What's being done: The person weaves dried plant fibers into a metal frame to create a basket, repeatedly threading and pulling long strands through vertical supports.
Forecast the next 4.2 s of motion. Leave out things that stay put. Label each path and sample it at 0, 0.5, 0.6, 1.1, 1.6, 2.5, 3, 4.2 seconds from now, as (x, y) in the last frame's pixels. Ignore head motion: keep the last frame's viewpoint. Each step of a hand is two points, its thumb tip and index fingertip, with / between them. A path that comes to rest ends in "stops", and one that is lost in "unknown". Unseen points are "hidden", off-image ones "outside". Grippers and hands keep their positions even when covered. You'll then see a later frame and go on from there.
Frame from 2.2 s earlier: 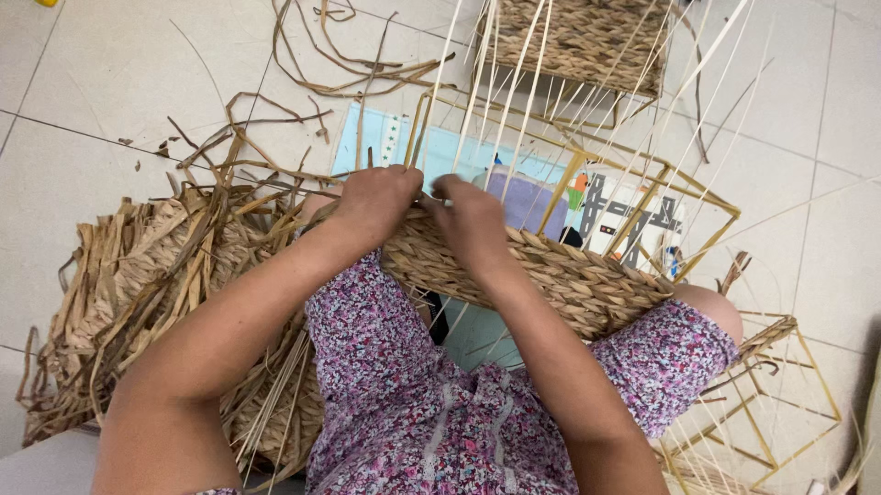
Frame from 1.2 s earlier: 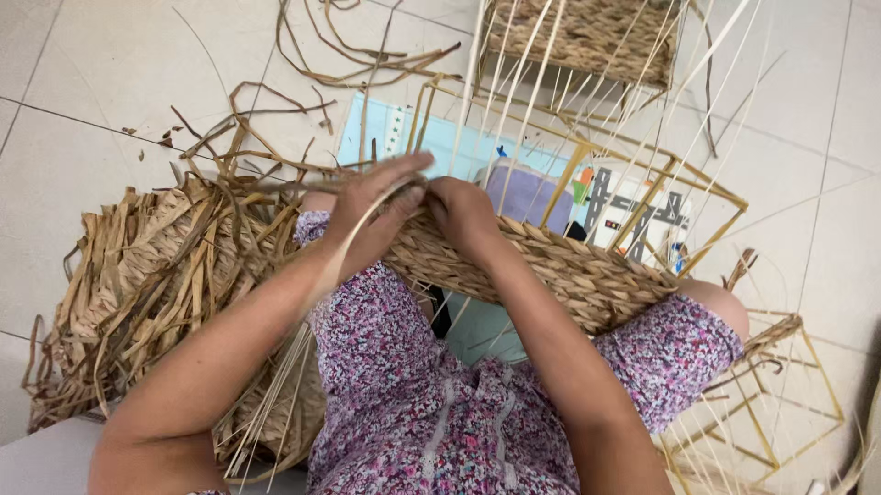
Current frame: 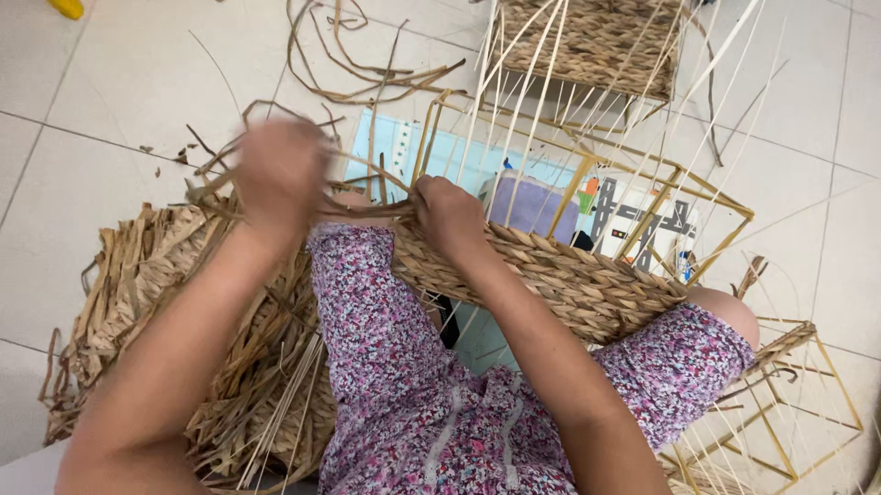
partly woven basket on gold metal frame: (548, 254) (541, 252) (540, 250) (542, 253) (536, 251) (536, 251) (527, 243) (528, 244)
long wide tan fiber strand: (355, 209) (354, 135) (353, 149) (388, 189) (316, 134) (511, 138) (611, 260) hidden
thin dark brown fiber strand: hidden hidden hidden hidden (346, 205) (346, 205) (403, 139) (425, 142)
left hand: (331, 136)/(324, 146) (409, 139)/(413, 131) (403, 151)/(414, 143) (377, 173)/(380, 176) (294, 140)/(295, 140) (415, 254)/(407, 251) (395, 201)/(399, 183) (399, 184)/(407, 181)
right hand: (413, 196)/(419, 194) (414, 194)/(416, 191) (413, 196)/(411, 194) (420, 179)/(443, 105) (479, 182)/(505, 141) (490, 195)/(470, 210) (716, 276)/(661, 280) (434, 177)/(422, 168)

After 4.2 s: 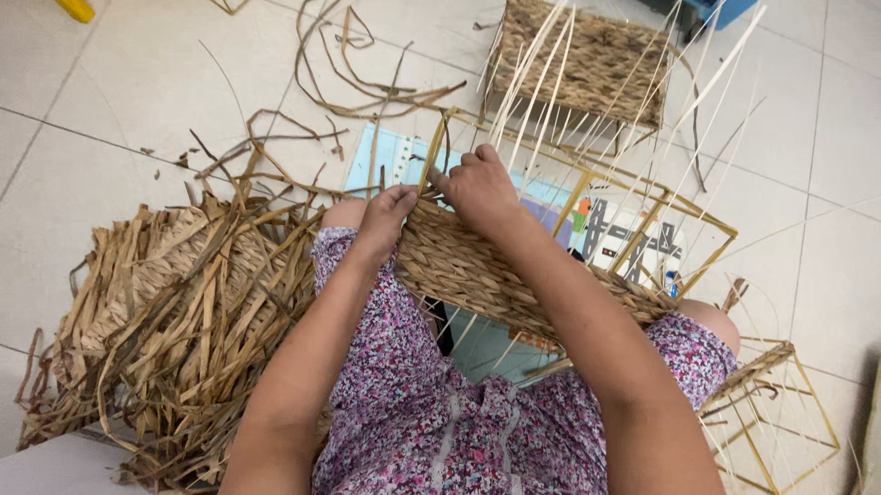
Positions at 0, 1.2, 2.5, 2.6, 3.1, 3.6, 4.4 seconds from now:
partly woven basket on gold metal frame: (540, 257) (546, 261) stops
long wide tan fiber strand: hidden (520, 347) (490, 218) (479, 205) (555, 259) (601, 282) (695, 312)
thin dark brown fiber strand: (443, 154) (455, 200) hidden hidden (488, 336) stops
left hand: (414, 194)/(422, 192) (425, 203)/(431, 199) (439, 213)/(444, 206) (447, 208)/(448, 201) (441, 209)/(442, 201) (446, 206)/(442, 204) (450, 207)/(454, 206)
right hand: (452, 189)/(440, 180) (468, 257)/(468, 227) (517, 221)/(515, 211) (488, 224)/(488, 218) (467, 205)/(456, 183) (495, 242)/(512, 205) (463, 267)/(489, 255)

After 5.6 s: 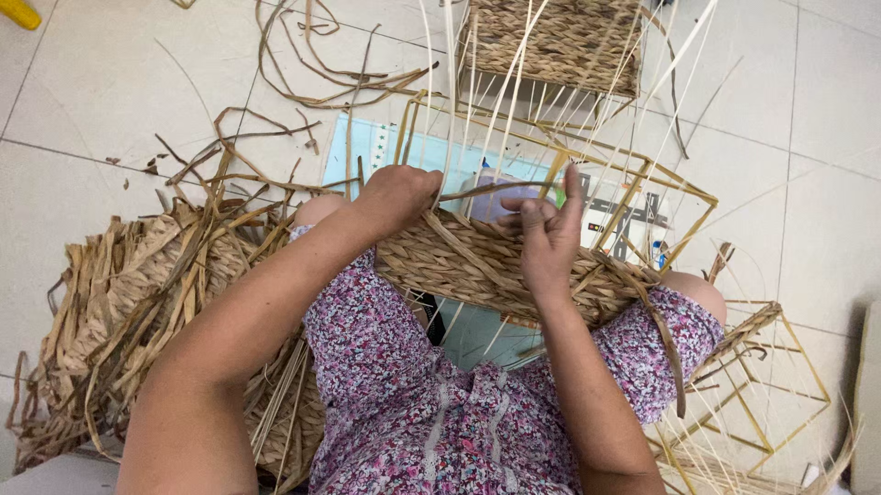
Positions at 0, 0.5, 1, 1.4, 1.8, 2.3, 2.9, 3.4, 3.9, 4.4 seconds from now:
long wide tan fiber strand: (636, 285) (616, 285) (521, 303) (513, 307) (513, 307) (515, 317) (518, 330) (555, 291) (598, 289) (488, 291)
thin dark brown fiber strand: (502, 186) (520, 284) (520, 284) (520, 284) (520, 284) (520, 284) (520, 284) hidden hidden hidden
long brown fiber strand: hidden hidden hidden hidden (144, 324) (378, 272) (646, 257) (641, 281) (636, 305) (631, 329)
left hand: (429, 195)/(426, 192) (435, 195)/(432, 194) (165, 237)/(163, 250) (179, 310)/(173, 313) (163, 333)/(160, 328) (365, 297)/(366, 276) (421, 196)/(420, 190) (410, 221)/(414, 217) (426, 222)/(441, 202) (432, 202)/(428, 186)
right hand: (530, 200)/(571, 165) (457, 225)/(462, 219) (612, 401)/(628, 406) (631, 384)/(644, 350) (556, 367)/(559, 329) (409, 276)/(404, 264) (663, 226)/(662, 186) (431, 203)/(434, 201) (468, 230)/(472, 226) (439, 223)/(442, 215)

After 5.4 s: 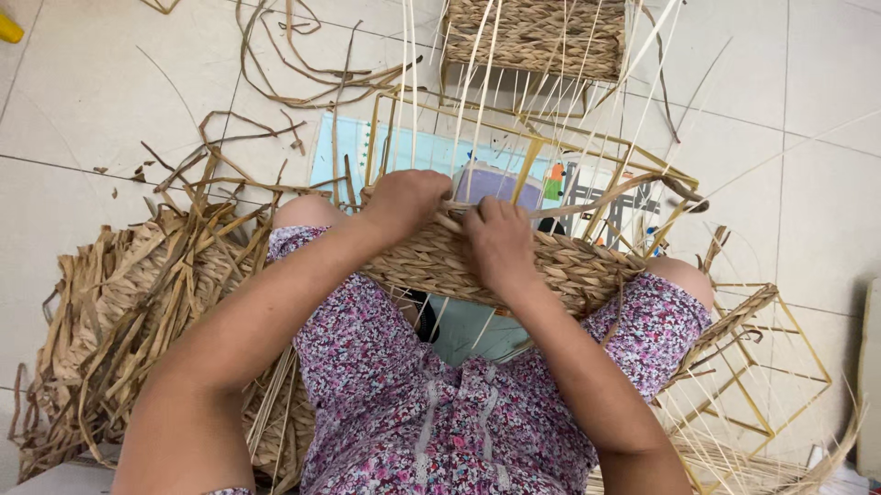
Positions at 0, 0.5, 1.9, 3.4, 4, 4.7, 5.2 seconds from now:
long wide tan fiber strand: (599, 203) (481, 212) (568, 240) (515, 234) (611, 254) (613, 291) (615, 320)
long brown fiber strand: (615, 309) (544, 295) hidden hidden hidden (510, 186) hidden
left hand: (438, 198)/(442, 196) (447, 210)/(452, 203) (443, 205)/(439, 206) (456, 209)/(456, 209) (467, 223)/(476, 212) (476, 214)/(471, 209) (485, 216)/(479, 217)
right hand: (465, 240)/(474, 222) (490, 216)/(484, 218) (480, 220)/(479, 211) (552, 220)/(565, 195) (526, 226)/(518, 207) (550, 202)/(519, 209) (529, 240)/(535, 208)

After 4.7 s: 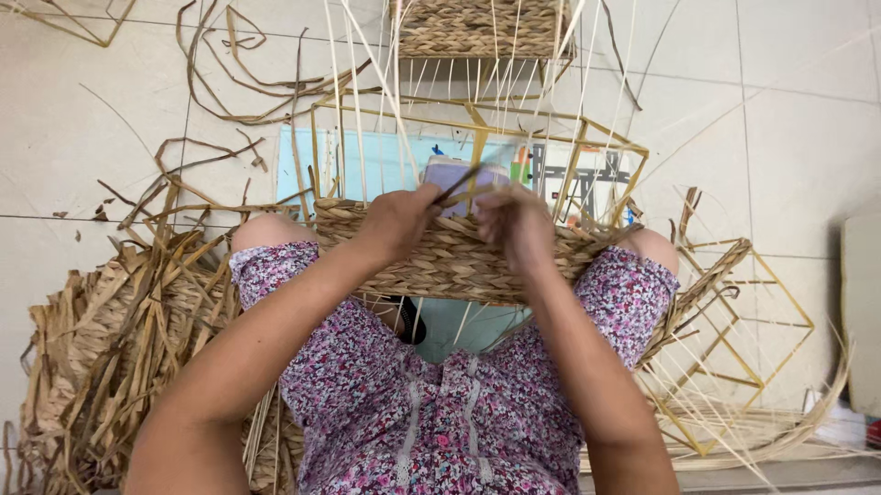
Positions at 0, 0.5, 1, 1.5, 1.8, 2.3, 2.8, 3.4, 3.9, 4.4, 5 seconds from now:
partly woven basket on gold metal frame: (468, 234) (464, 234) (464, 234) (459, 233) (462, 228) (460, 233) (465, 234) (453, 235) stops
long wide tan fiber strand: (582, 266) (587, 295) (580, 262) (547, 185) (549, 172) (494, 154) (514, 191) (607, 226) (548, 231) hidden hidden
long brown fiber strand: (468, 176) hidden hidden hidden (578, 304) (506, 276) (506, 276) (520, 290) (525, 295) (557, 291) (573, 255)
left hand: (439, 208)/(433, 203) (449, 208)/(444, 210) (453, 208)/(451, 194) (467, 205)/(456, 203) (466, 198)/(460, 191) (451, 205)/(465, 200) (463, 204)/(464, 191) (473, 208)/(474, 208) (466, 209)/(468, 211) (461, 217)/(468, 211) (473, 210)/(468, 208)
right hand: (509, 186)/(481, 198) (492, 227)/(493, 194) (480, 227)/(482, 227) (571, 196)/(580, 176) (475, 250)/(477, 238) (486, 171)/(488, 159) (538, 223)/(538, 223) (621, 216)/(585, 224) (667, 235)/(644, 245) (614, 226)/(678, 191) (514, 295)/(509, 286)

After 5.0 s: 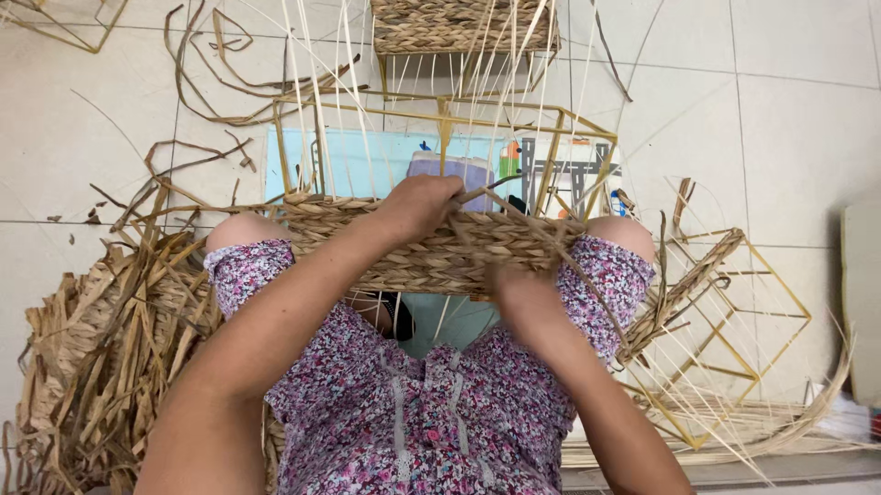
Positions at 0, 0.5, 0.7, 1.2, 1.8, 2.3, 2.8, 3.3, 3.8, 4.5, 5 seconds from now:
partly woven basket on gold metal frame: (436, 227) (438, 222) (433, 225) (436, 225) (422, 226) (400, 216) (398, 215) (399, 217) (403, 213) (439, 189) (407, 190)
long brown fiber strand: (557, 250) (519, 191) (533, 214) (495, 190) (486, 218) (473, 210) (549, 259) (550, 205) (495, 204) (507, 234) (507, 234)
left hand: (455, 207)/(451, 204) (440, 212)/(449, 198) (438, 209)/(440, 202) (452, 205)/(451, 200) (457, 203)/(448, 205) (430, 190)/(422, 191) (435, 193)/(439, 188) (448, 200)/(450, 193) (451, 191)/(454, 182) (305, 164)/(297, 137) (223, 349)/(178, 315)
right hand: (500, 292)/(495, 282) (473, 188)/(471, 179) (502, 202)/(487, 203) (474, 246)/(472, 228) (517, 211)/(551, 182) (500, 209)/(507, 191) (454, 228)/(445, 210) (491, 193)/(482, 183) (491, 240)/(516, 173) (536, 201)/(553, 198) (510, 222)/(517, 213)

